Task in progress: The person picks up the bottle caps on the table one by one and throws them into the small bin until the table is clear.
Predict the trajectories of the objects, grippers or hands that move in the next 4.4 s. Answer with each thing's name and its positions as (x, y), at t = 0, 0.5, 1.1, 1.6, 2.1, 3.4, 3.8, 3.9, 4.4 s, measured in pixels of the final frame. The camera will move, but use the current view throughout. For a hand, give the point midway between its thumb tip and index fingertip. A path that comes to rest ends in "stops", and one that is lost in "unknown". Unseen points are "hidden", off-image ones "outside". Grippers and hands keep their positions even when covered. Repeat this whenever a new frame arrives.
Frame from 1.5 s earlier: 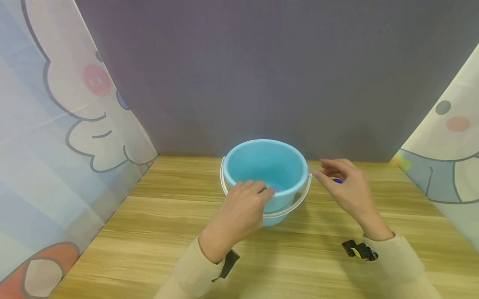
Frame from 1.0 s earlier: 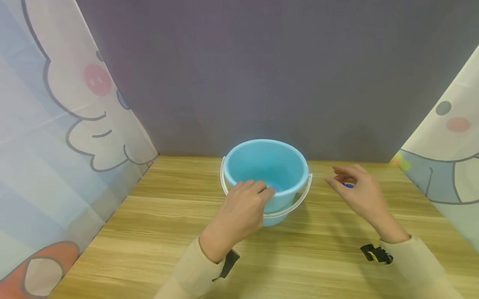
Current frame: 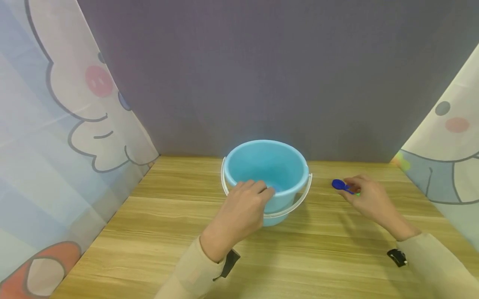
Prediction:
green bottle cap: (358, 194) (358, 194) (358, 194) (358, 194) (362, 190) hidden (362, 189) (362, 188) (360, 185)
right hand: (347, 190) (356, 190) (361, 192) (368, 192) (370, 194) unknown

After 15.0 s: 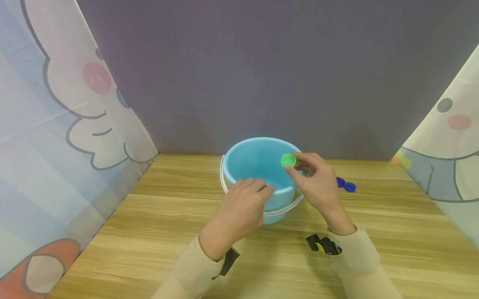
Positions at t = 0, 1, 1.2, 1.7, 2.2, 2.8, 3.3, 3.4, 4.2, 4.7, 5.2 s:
green bottle cap: (288, 160) (282, 175) hidden hidden hidden hidden hidden hidden hidden hidden hidden
right hand: (291, 163) (291, 162) (291, 162) (293, 162) (297, 160) (313, 153) (326, 154) (328, 155) (341, 160) (344, 165) (348, 169)

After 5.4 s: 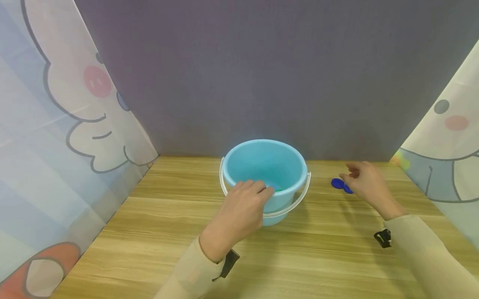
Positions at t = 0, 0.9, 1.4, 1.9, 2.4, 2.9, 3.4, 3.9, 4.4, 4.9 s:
right hand: (348, 171) (352, 178) (354, 181) (356, 186) (355, 190) (355, 195) (354, 196) (356, 194) (357, 191) (354, 188)

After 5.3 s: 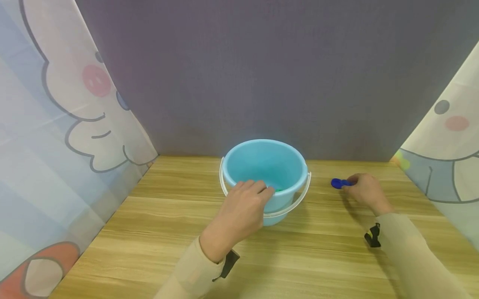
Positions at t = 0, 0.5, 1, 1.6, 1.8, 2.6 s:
blue bottle cap: (347, 183) (342, 182) (338, 181) (330, 178) (327, 177) hidden
right hand: (351, 187) (346, 187) (342, 183) (333, 180) (330, 180) unknown

